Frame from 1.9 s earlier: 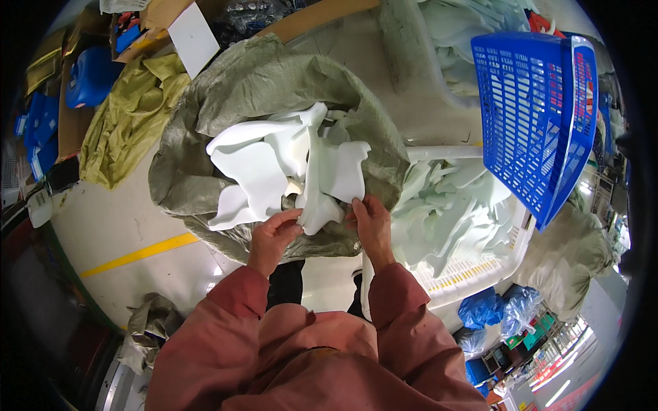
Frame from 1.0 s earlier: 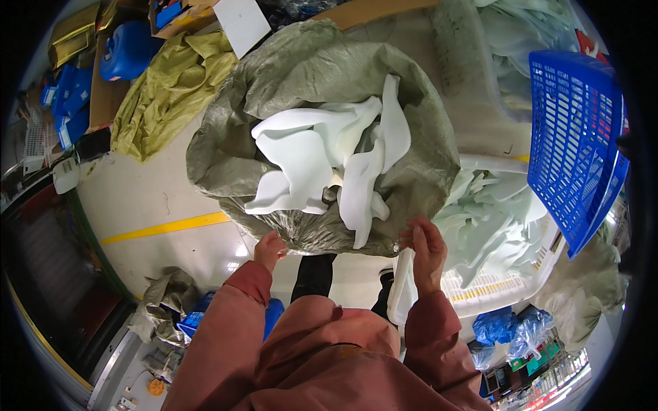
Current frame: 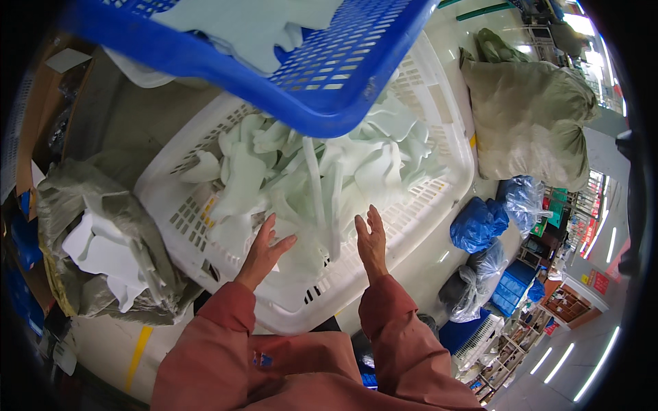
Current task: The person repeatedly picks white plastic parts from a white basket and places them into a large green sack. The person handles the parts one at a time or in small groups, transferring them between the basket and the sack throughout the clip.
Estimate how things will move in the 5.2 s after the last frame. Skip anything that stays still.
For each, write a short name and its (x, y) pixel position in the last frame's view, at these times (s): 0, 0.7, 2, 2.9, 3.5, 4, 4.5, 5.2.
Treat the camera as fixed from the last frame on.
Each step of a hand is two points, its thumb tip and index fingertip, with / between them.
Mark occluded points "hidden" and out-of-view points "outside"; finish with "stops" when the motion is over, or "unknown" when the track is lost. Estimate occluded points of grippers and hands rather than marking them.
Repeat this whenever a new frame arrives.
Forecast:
small bunch of white plastic parts: (308, 216) (305, 213) (76, 341) (109, 252) stops
white contoured plastic part: hidden hidden hidden hidden (239, 195) (239, 195) (233, 199) (241, 214)
left hand: (293, 239)/(273, 216) (309, 250)/(301, 235) (129, 389)/(122, 370) (173, 326)/(162, 310) (243, 277)/(233, 251) (232, 211)/(213, 186) (225, 214)/(214, 212) (240, 236)/(233, 238)
right hand: (358, 219)/(371, 207) (300, 270)/(309, 241) outside/(120, 403) (225, 313)/(227, 307) (316, 261)/(316, 251) (297, 228)/(311, 201) (289, 235)/(290, 226) (291, 239)/(290, 238)

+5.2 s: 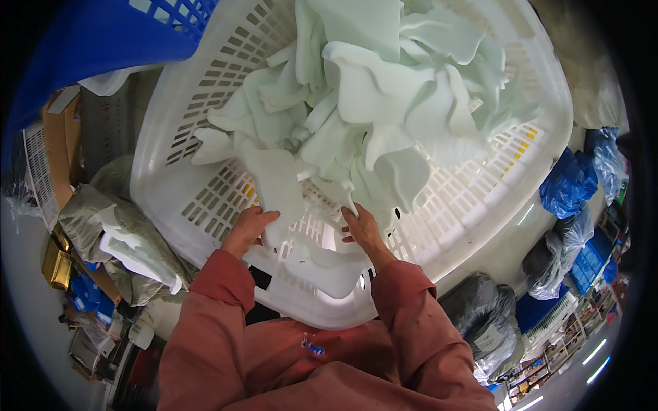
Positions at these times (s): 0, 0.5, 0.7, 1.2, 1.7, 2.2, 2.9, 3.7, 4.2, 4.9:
large green woven sack: (113, 234) (113, 234) (113, 234) (113, 234) (113, 234) (113, 234) (113, 234) (95, 273) (75, 323) (142, 245)
white contoured plastic part: (276, 187) (276, 202) (259, 218) (255, 237) (244, 299) (157, 328) (158, 255) (158, 255) hidden hidden
few white plastic parts: (334, 226) (326, 245) (323, 249) (329, 249) (328, 306) hidden (42, 314) stops
left hand: (277, 213)/(273, 214) (276, 225)/(276, 224) (250, 239)/(257, 231) (240, 268)/(248, 255) (215, 333)/(231, 315) (158, 355)/(167, 340) (168, 298)/(177, 287) (100, 322)/(103, 313) (98, 383)/(99, 371) (105, 323)/(114, 310)
right hand: (343, 209)/(346, 206) (329, 231)/(332, 224) (323, 239)/(327, 232) (316, 244)/(316, 242) (364, 281)/(349, 295) (257, 373)/(256, 377) (178, 264)/(185, 243) (67, 233)/(78, 233) unknown

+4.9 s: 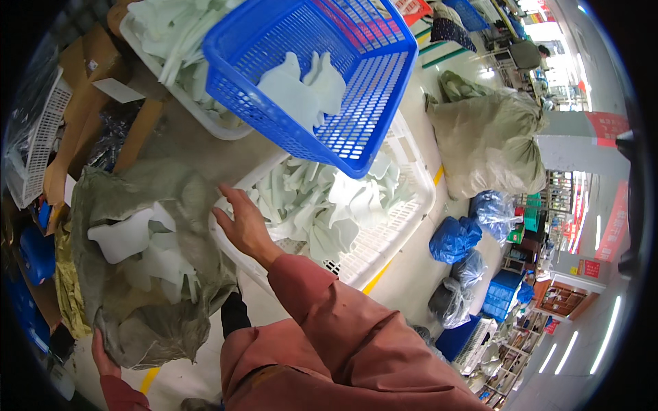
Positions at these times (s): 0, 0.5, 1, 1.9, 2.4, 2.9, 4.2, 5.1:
large green woven sack: (152, 262) (173, 245) (173, 245) (173, 245) (173, 245) (173, 245) (146, 246) (142, 267)
small bunch of white plastic parts: hidden (350, 197) (353, 194) (349, 235) (341, 221) (349, 241) (182, 227) (143, 264)
left hand: (95, 332)/(101, 322) (270, 289)/(257, 260) (333, 180)/(317, 171) (350, 256)/(351, 243) (343, 249)/(343, 242) (361, 266)/(364, 256) (180, 294)/(166, 281) (115, 365)/(110, 355)
right hand: (220, 213)/(226, 191) (359, 222)/(369, 207) (386, 181)/(396, 173) (355, 233)/(347, 228) (349, 240)/(340, 239) (362, 257)/(357, 260) (193, 254)/(197, 244) (214, 289)/(205, 273)

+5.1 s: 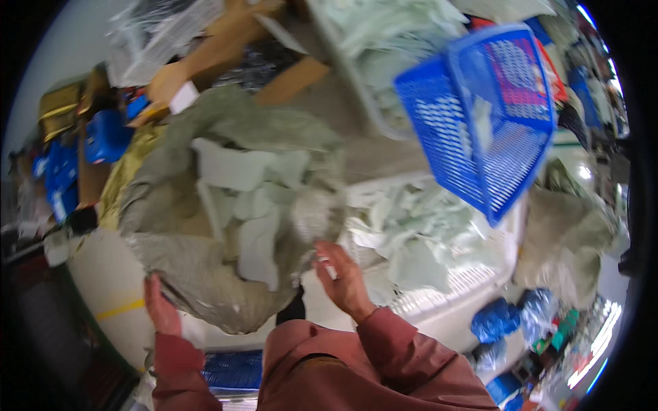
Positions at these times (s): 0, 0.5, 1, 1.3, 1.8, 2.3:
large green woven sack: (234, 206) (264, 209) stops
left hand: (146, 282)/(143, 268) (365, 284)/(364, 264) (450, 226)/(446, 209) (464, 213)/(447, 203) (450, 237)/(436, 222) (445, 243)/(435, 227)
right hand: (317, 265)/(317, 246) (423, 274)/(432, 265) (470, 266)/(478, 266) (471, 260)/(469, 266) (454, 252)/(458, 255) (456, 247)/(465, 252)

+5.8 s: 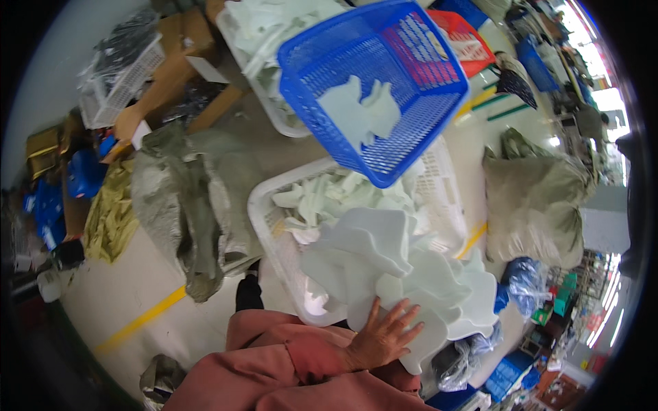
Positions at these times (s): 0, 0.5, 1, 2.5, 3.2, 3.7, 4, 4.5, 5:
large green woven sack: (193, 206) (193, 206) (193, 206) (193, 206) (193, 206) (181, 199) (159, 196) (130, 197) (127, 211)
large bunch of white plastic parts: (401, 283) (356, 234) (284, 182) (237, 203) (242, 211) (226, 211) (223, 213) (209, 214) (195, 227)
left hand: (408, 352)/(423, 324) (361, 348)/(366, 323) (229, 255)/(205, 217) (208, 233)/(202, 232) (236, 264)/(236, 263) (203, 264)/(201, 263) (178, 268)/(176, 264) (144, 294)/(145, 292) (151, 329)/(152, 326)

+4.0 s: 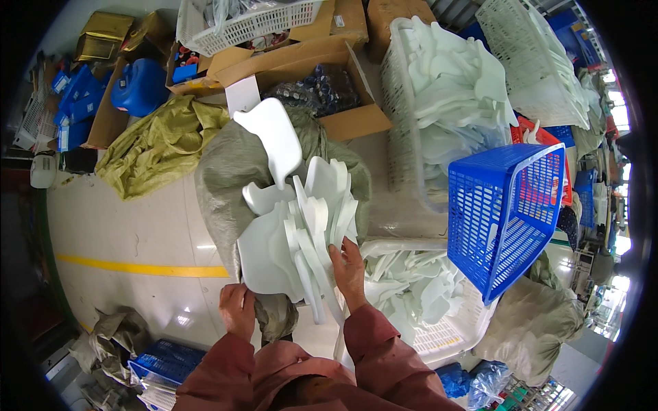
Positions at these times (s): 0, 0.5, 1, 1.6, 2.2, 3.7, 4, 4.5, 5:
large green woven sack: (276, 211) (266, 220) (252, 237) (260, 244) (249, 250) (255, 247) (261, 254) (285, 270) (290, 281)
large bunch of white plastic parts: (300, 231) (282, 224) (254, 225) (262, 245) (231, 247) (258, 244) stops
left hand: (248, 291)/(247, 286) (205, 325)/(206, 320) (198, 360)/(200, 358) (187, 346)/(186, 340) (184, 367)/(182, 345) (177, 355)/(177, 342) (158, 355)/(158, 341) (148, 359)/(149, 344) (203, 359)/(202, 348)
right hand: (330, 250)/(340, 238) (313, 252)/(321, 238) (283, 251)/(289, 242) (318, 247)/(325, 234) (260, 273)/(257, 259) (329, 230)/(330, 229) (389, 225)/(389, 224) (445, 229)/(443, 228) (426, 239)/(428, 233)

